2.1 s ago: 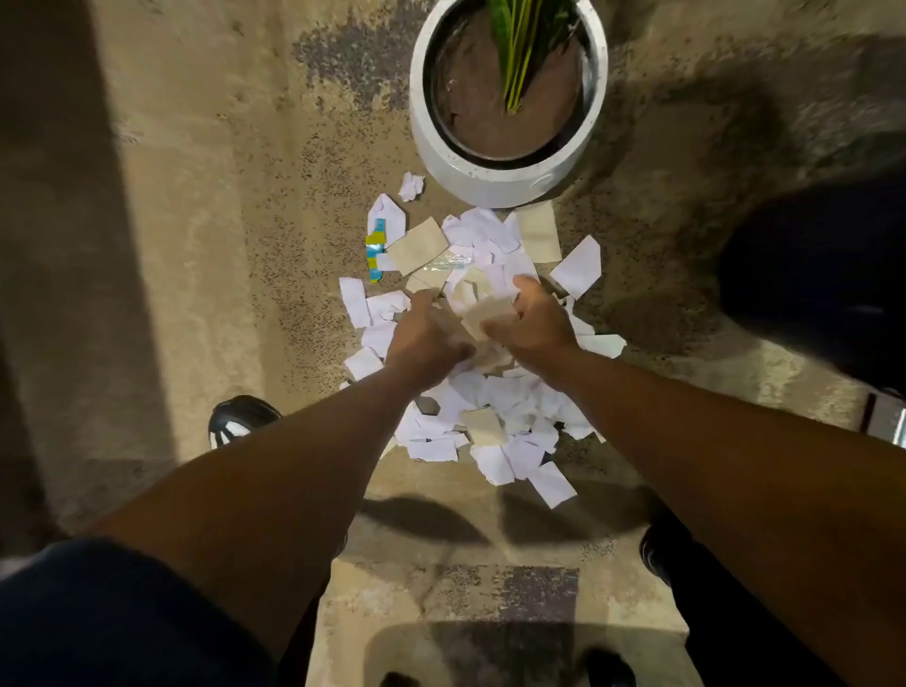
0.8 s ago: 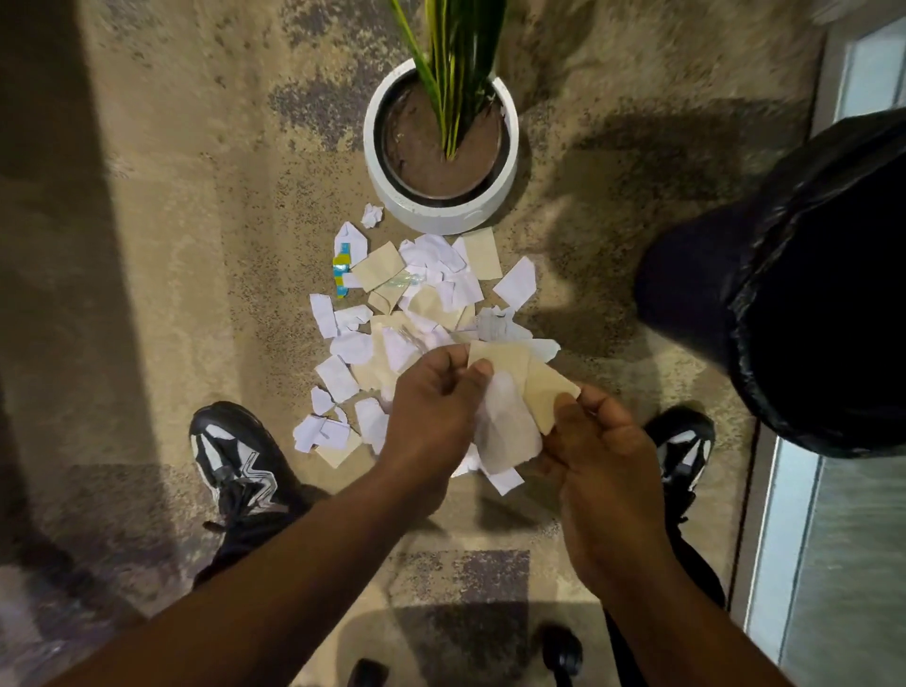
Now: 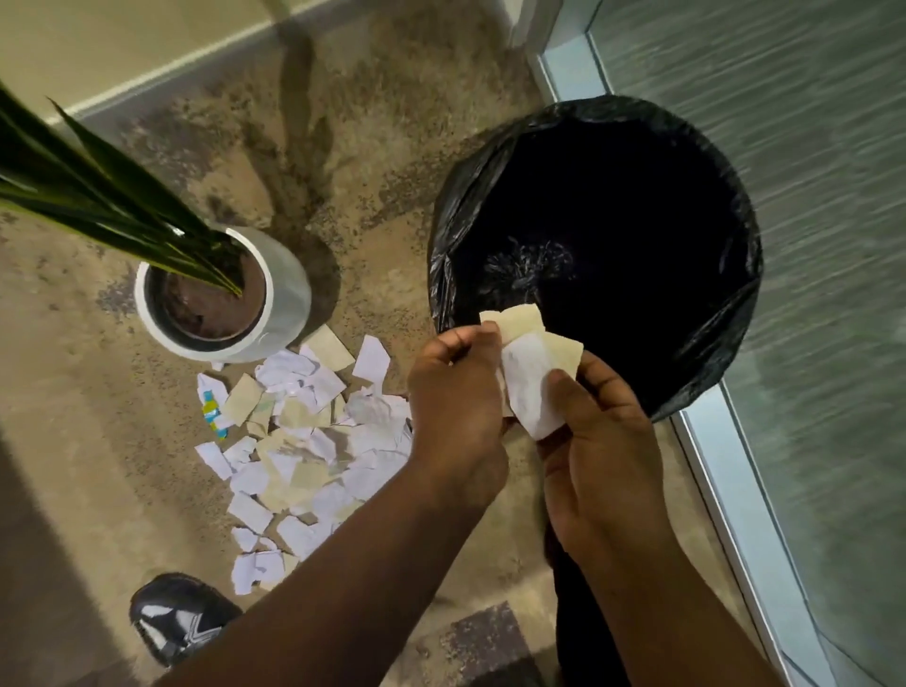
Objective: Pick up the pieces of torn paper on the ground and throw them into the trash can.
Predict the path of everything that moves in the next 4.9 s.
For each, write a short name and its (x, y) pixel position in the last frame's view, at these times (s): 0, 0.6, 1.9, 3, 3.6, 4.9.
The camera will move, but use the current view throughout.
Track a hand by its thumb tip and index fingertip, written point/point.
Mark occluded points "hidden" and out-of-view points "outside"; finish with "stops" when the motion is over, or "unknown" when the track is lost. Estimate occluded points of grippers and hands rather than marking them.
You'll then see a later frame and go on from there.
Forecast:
bunch of beige and white paper scraps: (531, 368) (543, 272) hidden hidden hidden hidden
paper scraps with a blue and yellow wrapper: (226, 404) (226, 404) (261, 395) (212, 426) (348, 415) (560, 272)
left hand: (490, 329)/(494, 331) (463, 367)/(468, 342) (251, 404)/(226, 352) (193, 431)/(186, 428) (337, 408)/(330, 387) (530, 355)/(535, 325)
right hand: (553, 373)/(556, 346) (529, 378)/(525, 352) (304, 393)/(316, 345) (254, 409)/(265, 412) (365, 422)/(351, 400) (606, 378)/(614, 343)

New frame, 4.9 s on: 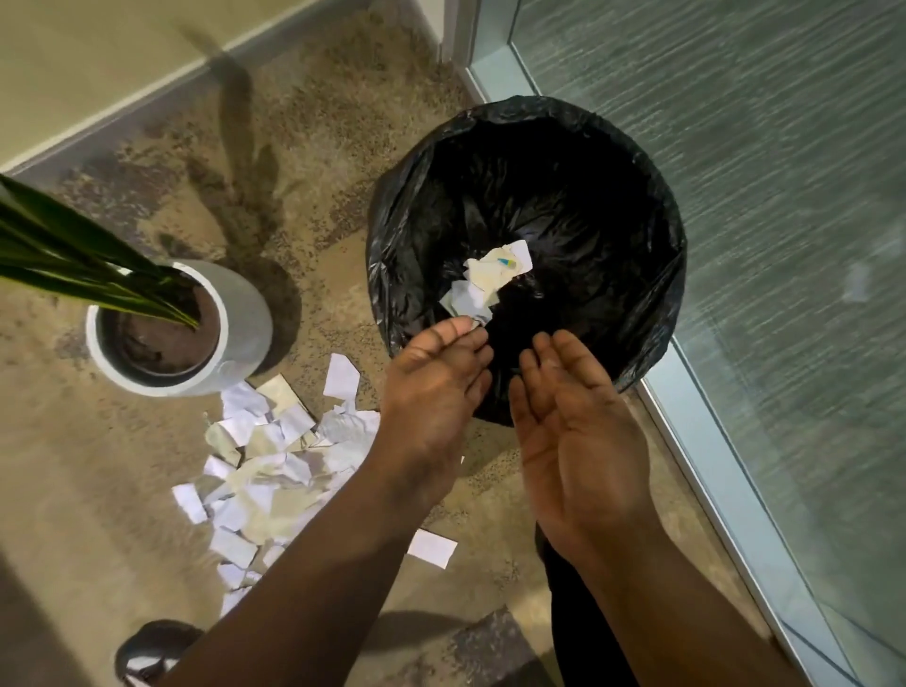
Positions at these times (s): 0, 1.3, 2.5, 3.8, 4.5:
bunch of mostly white paper scraps: hidden (300, 399) (380, 379) (374, 389) (489, 322)
left hand: (474, 353)/(477, 324) (234, 453)/(211, 435) (211, 493)/(204, 496) (195, 507)/(199, 521) (331, 350)/(349, 335)
right hand: (543, 366)/(553, 332) (237, 418)/(249, 384) (311, 408)/(313, 399) (278, 437)/(282, 426) (414, 356)/(418, 334)

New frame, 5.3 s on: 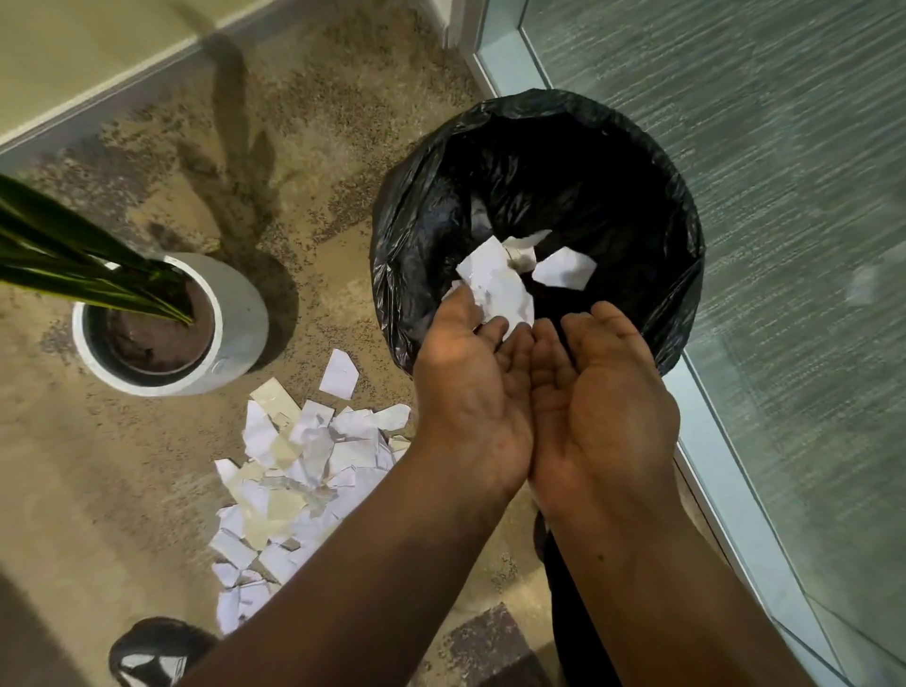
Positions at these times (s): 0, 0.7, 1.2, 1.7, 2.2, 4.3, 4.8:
small bunch of white and beige paper scraps: hidden hidden hidden (331, 447) (302, 477) (498, 276) (498, 276)
left hand: (469, 288)/(506, 300) (300, 429)/(311, 417) (239, 524)/(226, 506) (271, 490)/(249, 477) (212, 518)/(204, 515) (502, 331)/(498, 302) (289, 468)/(284, 459)
right hand: (571, 322)/(578, 299) (337, 440)/(325, 422) (293, 508)/(316, 461) (298, 473)/(295, 441) (296, 477)/(286, 463) unknown

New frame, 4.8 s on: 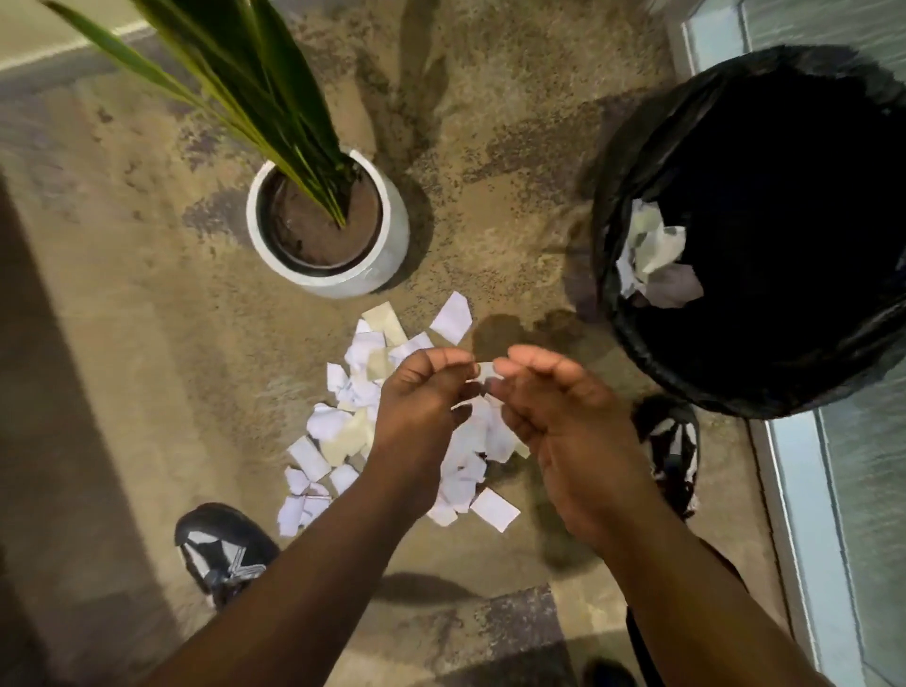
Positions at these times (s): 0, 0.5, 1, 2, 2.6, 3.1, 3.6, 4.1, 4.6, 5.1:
handful of white and beige torn paper: hidden (353, 365) (351, 359) (339, 373) (350, 423) (543, 308) (771, 189) (733, 213) (730, 238) (733, 227)
handful of beige and white torn paper: hidden (435, 325) (418, 338) (372, 348) (439, 400) (769, 295) outside outside (898, 261) (807, 248)
left hand: (453, 381)/(463, 368) (338, 415)/(334, 400) (364, 375)/(338, 359) (342, 373)/(347, 364) (337, 398)/(353, 393) (494, 286)/(519, 266) (731, 173)/(756, 165) (723, 211)/(735, 166) (716, 270)/(776, 199) (732, 285)/(729, 224)
right hand: (509, 391)/(499, 371) (427, 352)/(451, 332) (431, 340)/(451, 312) (365, 357)/(362, 334) (462, 401)/(463, 389) (782, 316)/(824, 302) outside outside (863, 290)/outside (821, 295)/(863, 246)

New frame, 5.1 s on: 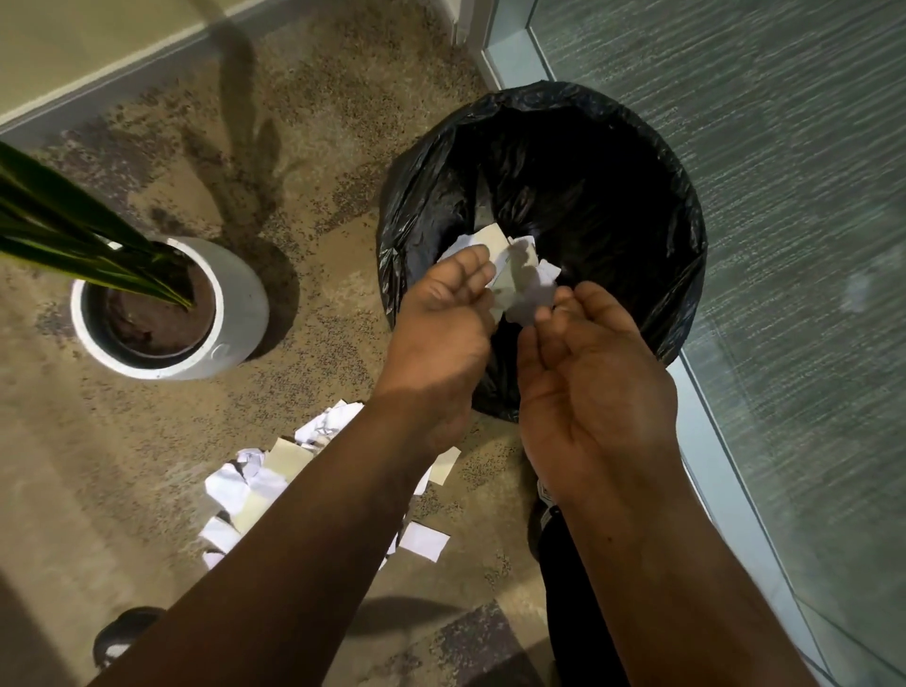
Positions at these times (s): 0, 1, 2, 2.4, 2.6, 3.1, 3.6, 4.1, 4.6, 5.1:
bunch of white and tan paper scraps: hidden (195, 523) (212, 542) (212, 538) (195, 547) (80, 558) (321, 364) (495, 267) (527, 258) (527, 258)
bunch of large tan and white paper scraps: hidden (293, 458) (296, 473) (284, 479) (286, 471) (296, 445) (499, 335) (590, 290) (602, 299) (528, 265)
left hand: (497, 316)/(490, 258) (267, 516)/(212, 480) (259, 510)/(256, 505) (272, 519)/(269, 505) (246, 517)/(247, 524) (202, 477)/(208, 485) (349, 333)/(360, 314) (466, 277)/(468, 251) (497, 267)/(504, 265) (495, 298)/(500, 282)
right hand: (551, 319)/(565, 272) (291, 496)/(294, 440) (294, 501)/(296, 458) (275, 492)/(274, 469) (278, 479)/(285, 458) (308, 455)/(307, 433) (502, 352)/(520, 330) (583, 326)/(609, 292) (621, 301)/(587, 288) (577, 303)/(550, 289)

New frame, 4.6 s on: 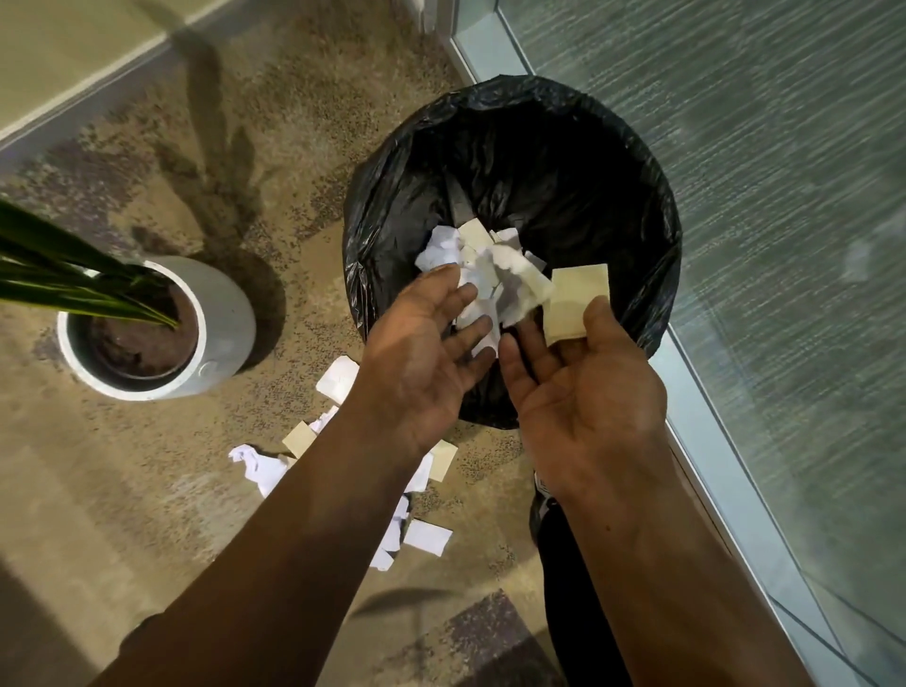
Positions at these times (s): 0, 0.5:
bunch of large tan and white paper scraps: (569, 300) (491, 270)
left hand: (459, 275)/(470, 271) (458, 307)/(466, 288)
right hand: (585, 303)/(552, 290) (539, 308)/(514, 293)

